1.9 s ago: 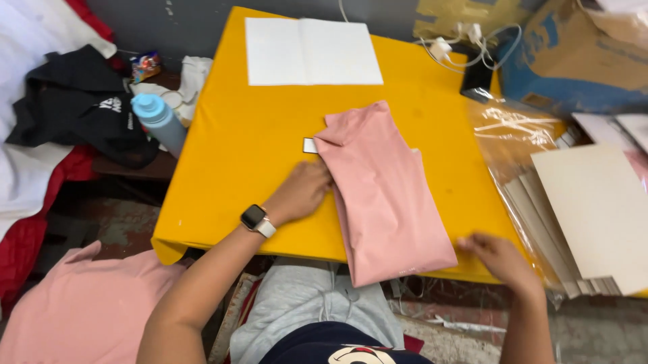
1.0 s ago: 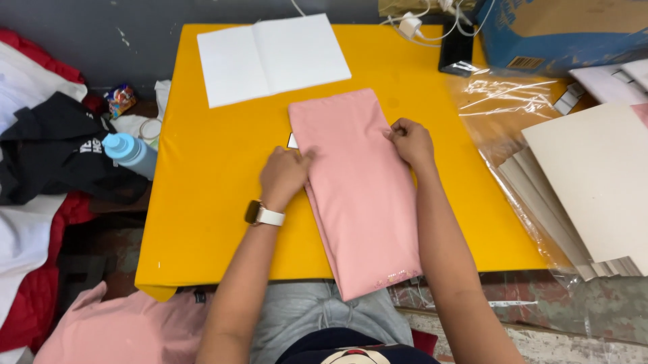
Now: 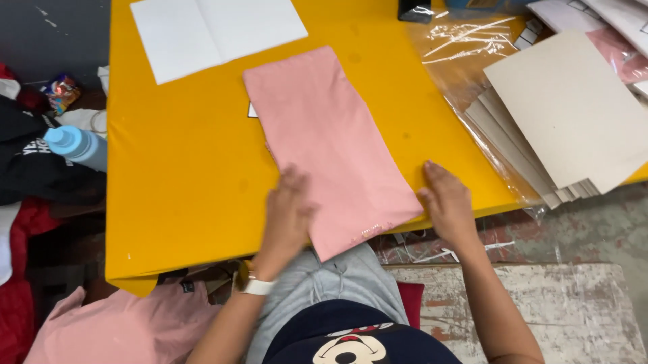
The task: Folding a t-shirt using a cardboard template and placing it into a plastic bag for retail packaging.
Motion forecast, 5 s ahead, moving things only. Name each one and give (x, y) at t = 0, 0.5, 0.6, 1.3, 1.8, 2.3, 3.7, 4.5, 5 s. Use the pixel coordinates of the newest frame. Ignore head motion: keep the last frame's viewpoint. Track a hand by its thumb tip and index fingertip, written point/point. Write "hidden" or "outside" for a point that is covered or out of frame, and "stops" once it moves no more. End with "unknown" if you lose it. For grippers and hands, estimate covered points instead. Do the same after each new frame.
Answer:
pink t-shirt: (326, 152) (324, 150) (327, 150) (319, 147) (327, 148) (326, 151) (330, 148) (361, 155) (357, 163)
left hand: (309, 204)/(305, 175) (258, 135)/(250, 131) (259, 135)/(252, 132) (272, 148)/(265, 145) (266, 146)/(255, 136) (264, 124)/(262, 128) (269, 114)/(267, 115) (327, 209)/(316, 198) (328, 217)/(342, 208)
right hand: (420, 191)/(421, 173) (418, 202)/(421, 201) (421, 200)/(422, 200) (366, 196)/(367, 191) (396, 166)/(400, 160) (360, 89)/(362, 87) (364, 91)/(367, 88) (434, 169)/(446, 150) (374, 236)/(371, 218)

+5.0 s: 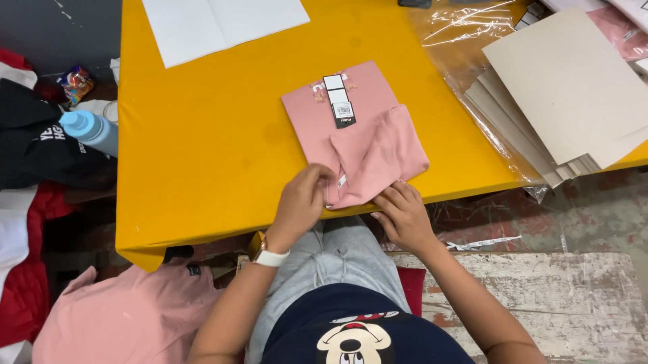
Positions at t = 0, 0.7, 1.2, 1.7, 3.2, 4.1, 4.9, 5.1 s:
pink t-shirt: (354, 136) (353, 136) (344, 128) (334, 118) (345, 127) (344, 125) (349, 123) (347, 117)
left hand: (327, 192)/(341, 183) (339, 171)/(335, 167) (338, 178)/(335, 174) (320, 178)/(317, 178) (367, 141)/(356, 141) (395, 172)/(394, 161) (311, 184)/(305, 174) (306, 181)/(302, 170)
right hand: (373, 213)/(370, 196) (360, 198)/(354, 186) (347, 189)/(336, 183) (307, 183)/(305, 182) (384, 161)/(391, 169) (404, 167)/(405, 172) (317, 181)/(315, 171) (301, 164)/(303, 155)

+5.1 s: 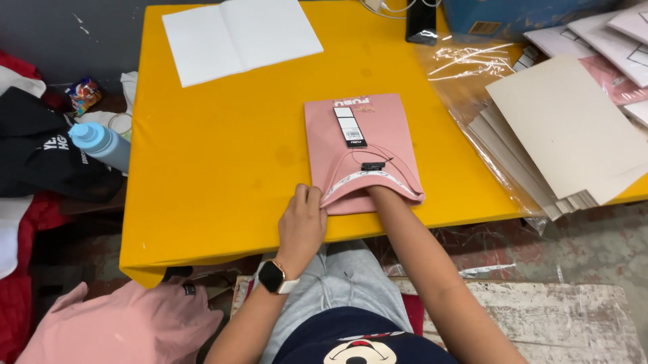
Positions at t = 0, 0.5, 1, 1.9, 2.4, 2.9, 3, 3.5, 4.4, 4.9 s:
pink t-shirt: (362, 152) (356, 145) (361, 156) (362, 160) (367, 161) (383, 171) (382, 171) (386, 175) (466, 176) (422, 176)
white folded paper sheet: (241, 38) (241, 38) (241, 38) (241, 38) (241, 38) (241, 38) (241, 38) (248, 34) (275, 84) (285, 174)
left hand: (321, 212)/(318, 202) (319, 214)/(322, 207) (300, 226)/(295, 214) (321, 223)/(324, 219) (393, 224)/(382, 201) (378, 175)/(389, 156) (361, 122)/(369, 116) (278, 65)/(273, 64) (301, 134)/(307, 128) (278, 181)/(278, 152)
right hand: (315, 195)/(315, 185) (307, 193)/(304, 184) (417, 217)/(414, 210) (419, 211)/(415, 216) (420, 220)/(401, 213) (411, 190)/(422, 171) (410, 189)/(424, 169) (419, 193)/(430, 178) (494, 198)/(500, 189) (459, 186)/(448, 166)

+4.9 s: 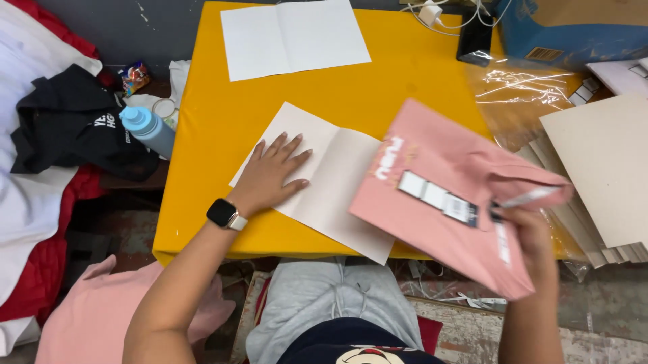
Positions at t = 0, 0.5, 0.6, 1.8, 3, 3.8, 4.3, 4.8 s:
pink t-shirt: (456, 197) (390, 197) (389, 199) (378, 204) (377, 216) stops
white folded paper sheet: (319, 180) (298, 176) (297, 176) (297, 168) (368, 170) (366, 172) (373, 169) (373, 169)
left hand: (309, 184)/(312, 155) (307, 184)/(307, 159) (307, 184)/(307, 159) (267, 160)/(259, 149) (349, 216)/(363, 195) (343, 212)/(362, 197) (365, 183)/(369, 166) (385, 188)/(378, 157)
right hand: (494, 214)/(485, 192) (430, 205)/(432, 180) (428, 204)/(430, 181) (381, 227)/(393, 206) (403, 215)/(400, 214) (393, 241)/(405, 237) (394, 222)/(393, 191) (473, 90)/(483, 82)

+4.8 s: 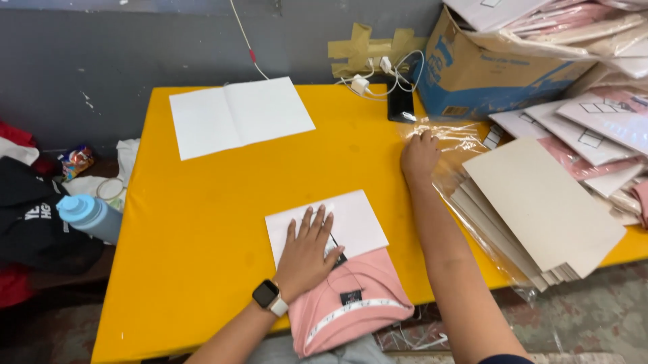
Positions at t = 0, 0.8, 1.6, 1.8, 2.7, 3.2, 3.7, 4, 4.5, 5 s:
clear plastic bag: (466, 192) (456, 187) (317, 153) (289, 151) (290, 147) (288, 135) (298, 134) (299, 132) (305, 136) (335, 153)
left hand: (342, 247)/(332, 217) (347, 254)/(338, 220) (346, 253)/(337, 221) (345, 252)/(336, 219) (286, 184)/(289, 182) (303, 194)/(295, 172) (293, 167)/(299, 159) (298, 156)/(308, 147) (304, 181)/(308, 173) (318, 200)/(330, 194)
right hand: (407, 145)/(413, 138) (404, 145)/(408, 135) (256, 132)/(268, 130) (300, 154)/(308, 159) (335, 179)/(321, 174) (331, 172)/(315, 164) (325, 167)/(323, 154) (328, 153)/(326, 153) (355, 163)/(353, 164) (374, 207)/(368, 193)

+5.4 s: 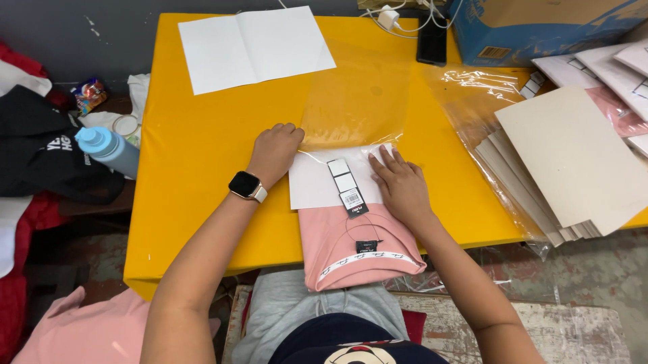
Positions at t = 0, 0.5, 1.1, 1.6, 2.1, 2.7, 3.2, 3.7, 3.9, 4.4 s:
pink t-shirt: (354, 218) (357, 220) (354, 223) (346, 198) (342, 191) (342, 191) (342, 199) (342, 199) (345, 204) (340, 193)
white folded paper sheet: (344, 177) (336, 181) (327, 179) (327, 179) (327, 179) (327, 179) (326, 183) (330, 184) (333, 189) (331, 168)
clear plastic bag: (356, 101) (333, 106) (319, 146) (329, 154) (331, 179) (333, 179) (334, 187) (336, 187) (340, 194) (346, 198)
left hand: (291, 143)/(299, 140) (276, 170)/(278, 172) (301, 230)/(303, 229) (306, 233)/(308, 230) (340, 284)/(341, 268) (400, 259)/(414, 241) (402, 270)/(416, 253) (404, 266)/(418, 250) (410, 283)/(422, 265) (405, 301)/(423, 284)
right hand: (375, 175)/(368, 157) (373, 178)/(360, 161) (398, 200)/(387, 194) (401, 247)/(395, 201) (402, 234)/(430, 245) (375, 258)/(377, 240) (378, 259)/(380, 232) (399, 265)/(392, 243) (394, 250)/(379, 237) (371, 217)/(347, 198)

